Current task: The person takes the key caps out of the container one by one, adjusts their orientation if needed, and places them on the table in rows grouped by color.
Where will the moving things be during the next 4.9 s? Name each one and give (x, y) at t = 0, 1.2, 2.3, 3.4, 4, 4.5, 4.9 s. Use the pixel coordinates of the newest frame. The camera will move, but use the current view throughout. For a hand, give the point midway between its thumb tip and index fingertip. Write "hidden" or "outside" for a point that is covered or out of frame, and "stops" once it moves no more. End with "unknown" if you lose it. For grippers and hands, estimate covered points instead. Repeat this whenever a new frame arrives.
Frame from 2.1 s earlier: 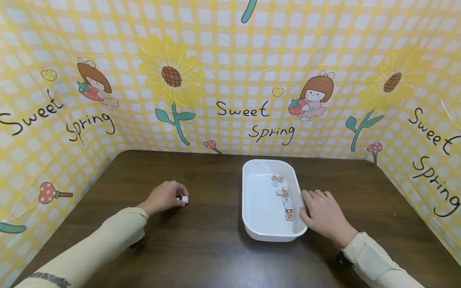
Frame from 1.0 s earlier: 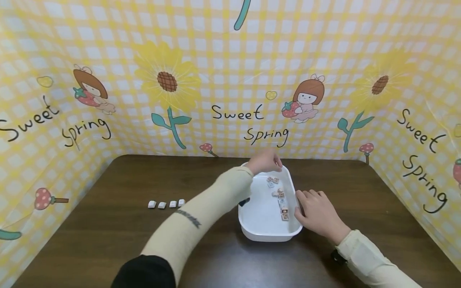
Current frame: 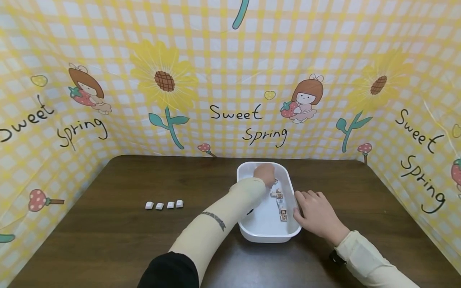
white keycap: hidden (250, 187) (200, 187) (140, 204) stops
left hand: (265, 179) (245, 189) (194, 185) (136, 204) (134, 205) (144, 180) (217, 170)

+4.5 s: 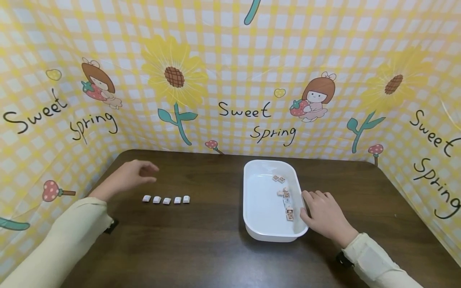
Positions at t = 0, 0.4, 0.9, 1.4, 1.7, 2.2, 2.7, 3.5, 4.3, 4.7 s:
white keycap: (287, 202) (287, 202) (287, 202) hidden hidden hidden (266, 187) (238, 189) (220, 189) (210, 189)
left hand: (153, 175) (225, 167) (277, 188) (281, 194) (280, 192) (277, 187) (263, 186) (233, 188) (216, 191) (208, 191)

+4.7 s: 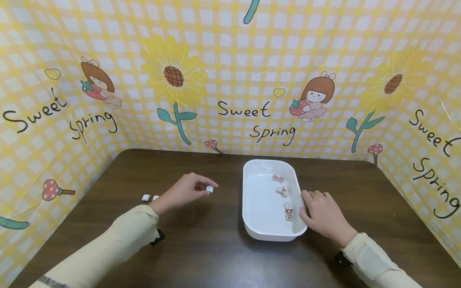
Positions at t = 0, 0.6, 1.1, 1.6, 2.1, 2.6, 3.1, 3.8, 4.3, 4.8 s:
white keycap: (210, 189) (204, 186) (196, 192) (196, 196) stops
left hand: (207, 190) (201, 189) (191, 192) (191, 197) (190, 198) (191, 198) (209, 180) (282, 191) (279, 195) (278, 197)

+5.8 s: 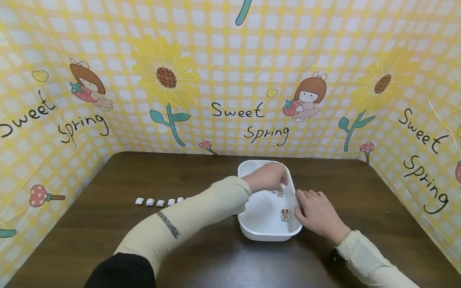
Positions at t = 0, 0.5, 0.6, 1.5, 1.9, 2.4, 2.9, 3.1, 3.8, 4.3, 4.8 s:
white keycap: hidden (252, 190) (246, 190) (197, 180) (200, 187) (205, 195) (198, 195) (199, 197) stops
left hand: (275, 188) (246, 192) (240, 192) (193, 183) (198, 187) (201, 198) (191, 198) (191, 200) (191, 201) (190, 200) (210, 180)

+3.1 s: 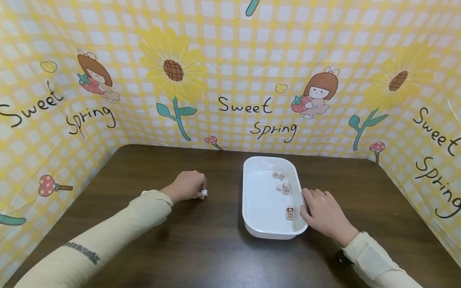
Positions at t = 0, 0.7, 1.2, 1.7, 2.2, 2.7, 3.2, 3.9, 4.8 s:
beige keycap: (279, 187) (279, 187) (279, 187) (279, 187) (279, 187) (279, 187) hidden hidden (257, 168)
left hand: (196, 195) (196, 196) (195, 196) (215, 176) (274, 167) (275, 179) (271, 183) (282, 175) (251, 169)

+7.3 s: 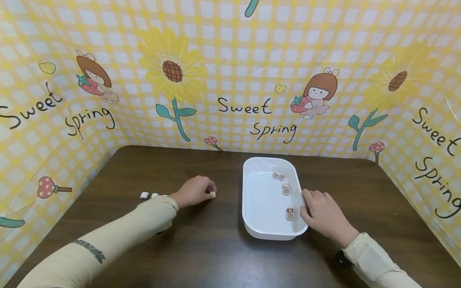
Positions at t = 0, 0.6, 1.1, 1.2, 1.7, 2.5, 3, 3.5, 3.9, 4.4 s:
beige keycap: (212, 194) (212, 195) (183, 195) (170, 196) (143, 205) (137, 207) stops
left hand: (208, 194) (207, 196) (177, 194) (166, 196) (137, 206) (132, 209) (137, 188) (228, 163) (272, 165) (272, 175)

